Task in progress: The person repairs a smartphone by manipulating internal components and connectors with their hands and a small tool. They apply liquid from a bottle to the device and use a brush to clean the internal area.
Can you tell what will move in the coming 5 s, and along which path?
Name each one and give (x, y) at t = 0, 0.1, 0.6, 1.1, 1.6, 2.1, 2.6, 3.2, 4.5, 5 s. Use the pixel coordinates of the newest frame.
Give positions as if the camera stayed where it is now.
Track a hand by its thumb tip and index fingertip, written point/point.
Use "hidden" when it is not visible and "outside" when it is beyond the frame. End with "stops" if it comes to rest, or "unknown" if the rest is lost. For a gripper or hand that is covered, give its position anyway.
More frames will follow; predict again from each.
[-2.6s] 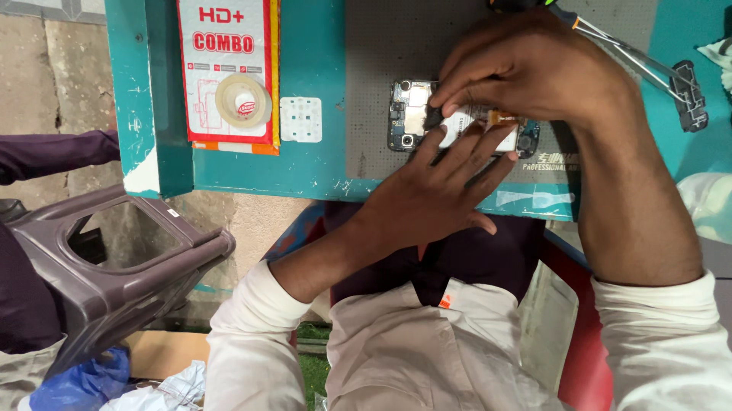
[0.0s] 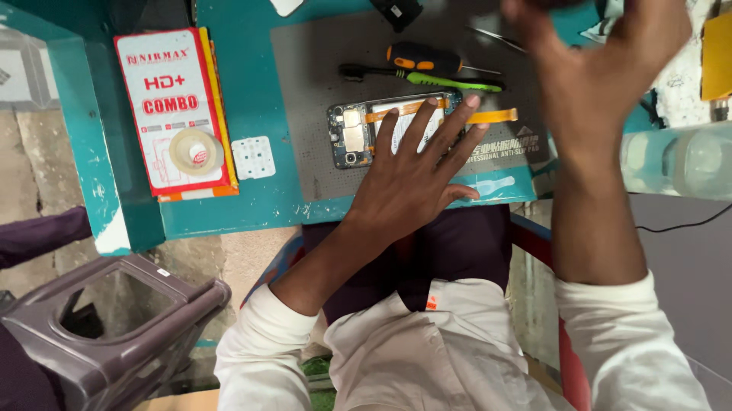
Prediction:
dark bottle: (560, 6) (574, 33) (575, 85) (588, 87) (590, 87) (587, 87) (587, 87) (586, 86) (576, 26) (579, 30)
left hand: (476, 198)/(474, 124) (477, 200)/(482, 123) (476, 198)/(462, 119) (472, 187)/(447, 119) (473, 186)/(445, 119) (471, 186)/(444, 120) (471, 187)/(445, 119) (472, 185)/(444, 119) (469, 188)/(443, 123) (472, 186)/(450, 119)
right hand: (536, 14)/outside (530, 70)/(614, 9) (540, 106)/(586, 60) (551, 120)/(566, 70) (550, 125)/(553, 78) (551, 121)/(550, 78) (551, 121)/(548, 78) (549, 121)/(549, 77) (589, 4)/(621, 10) (583, 14)/(628, 4)

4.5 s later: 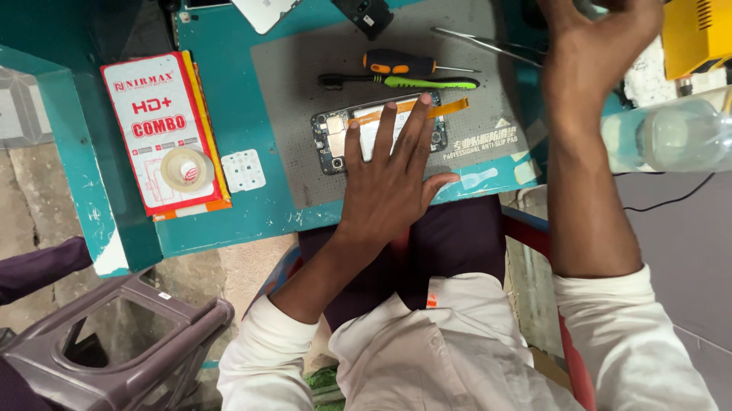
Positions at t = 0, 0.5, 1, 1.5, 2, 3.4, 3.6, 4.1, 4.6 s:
green and black toothbrush: (398, 81) (398, 81) (399, 73) (391, 72) (392, 69) (517, 141) (524, 141) (518, 157) (536, 130)
black and orange screwdriver: (409, 63) (409, 63) (402, 55) (388, 22) (395, 23) (416, 31) stops
right hand: outside (538, 2)/outside (411, 72)/(402, 32) (386, 88)/(369, 61) (382, 77)/(378, 56) (510, 146)/(497, 126) (512, 148)/(506, 128) (510, 156)/(502, 140) (517, 122)/(518, 102)

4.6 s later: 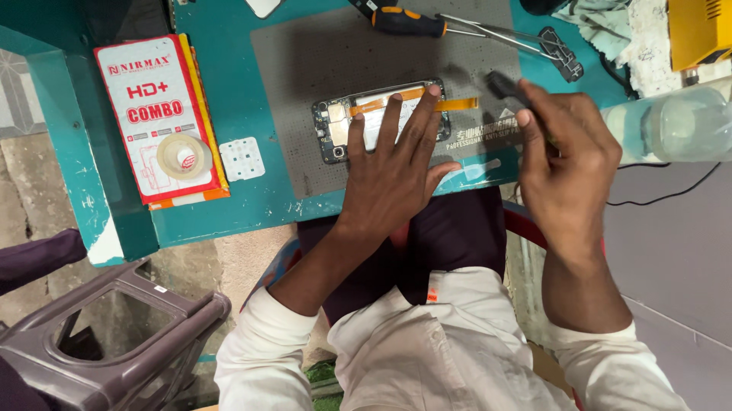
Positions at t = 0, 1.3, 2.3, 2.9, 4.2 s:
green and black toothbrush: (538, 120) (429, 104) (435, 124) (458, 138) (442, 134)
orange flex cable: (457, 104) (393, 103) (400, 112) (410, 110) (399, 115)
left hand: (458, 168)/(432, 107) (391, 122)/(387, 105) (401, 124)/(391, 112) (397, 127)/(392, 113) (393, 128)/(395, 119)
right hand: (519, 111)/(521, 90) (389, 115)/(402, 91) (416, 122)/(417, 96) (440, 132)/(442, 106) (440, 142)/(424, 112)

